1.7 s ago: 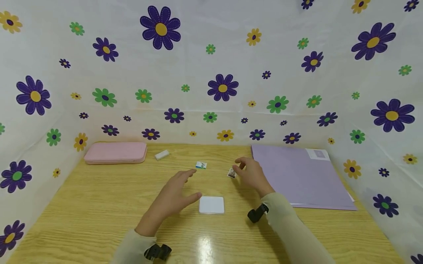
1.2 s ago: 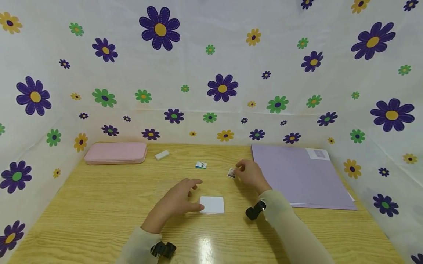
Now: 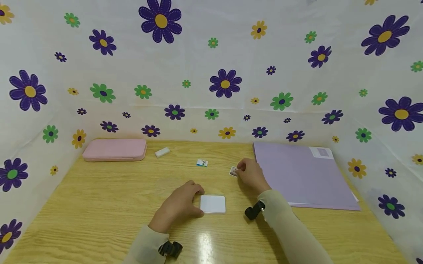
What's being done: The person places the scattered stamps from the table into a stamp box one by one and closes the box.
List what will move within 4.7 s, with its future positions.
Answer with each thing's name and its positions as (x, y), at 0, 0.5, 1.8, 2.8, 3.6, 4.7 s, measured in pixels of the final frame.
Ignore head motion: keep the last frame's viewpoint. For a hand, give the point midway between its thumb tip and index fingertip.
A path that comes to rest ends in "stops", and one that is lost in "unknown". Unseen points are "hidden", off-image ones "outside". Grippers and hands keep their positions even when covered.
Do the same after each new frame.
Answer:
stamp with brown picture: (233, 171) (234, 171) (222, 169) (206, 198) (206, 202) (206, 203)
right hand: (238, 168) (239, 168) (228, 165) (211, 191) (210, 195) (210, 195)

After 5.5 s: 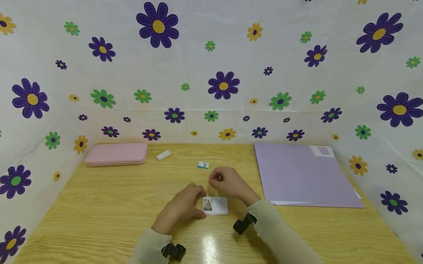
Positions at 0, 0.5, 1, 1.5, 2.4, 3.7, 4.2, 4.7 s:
white stamp with blue-green stripe: (204, 165) (204, 165) (204, 165) (202, 165) (204, 165) (207, 168) (211, 177) (217, 190)
right hand: (211, 180) (208, 170) unknown

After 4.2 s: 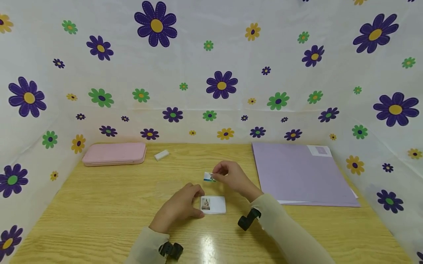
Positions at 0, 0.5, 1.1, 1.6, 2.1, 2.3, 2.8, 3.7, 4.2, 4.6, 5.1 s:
white stamp with blue-green stripe: (210, 177) (215, 190) (217, 203) (217, 204) stops
left hand: (205, 204) (206, 203) (206, 204) (205, 204) (206, 204) (206, 204) (206, 203) (200, 190) (186, 184) (173, 180) (164, 183)
right hand: (214, 173) (219, 185) (220, 197) (219, 198) (220, 199) (219, 199) (221, 194) (210, 183) (201, 178) (193, 179) (182, 183)

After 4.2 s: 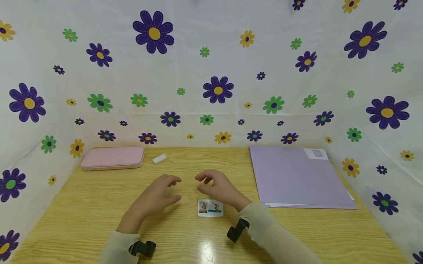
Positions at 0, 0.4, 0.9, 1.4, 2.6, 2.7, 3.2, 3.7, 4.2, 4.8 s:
clear plastic box lid: (172, 191) (172, 191) (172, 191) (165, 193) (166, 197) (166, 198) (170, 200) (183, 201) (195, 203) (207, 206)
left hand: (184, 187) (170, 183) (162, 187) (162, 189) (162, 194) (162, 195) (167, 197) (178, 197) (189, 199) (200, 202)
right hand: (198, 181) (190, 182) (180, 186) (176, 189) (177, 192) (177, 193) (182, 194) (194, 195) (206, 198) (216, 201)

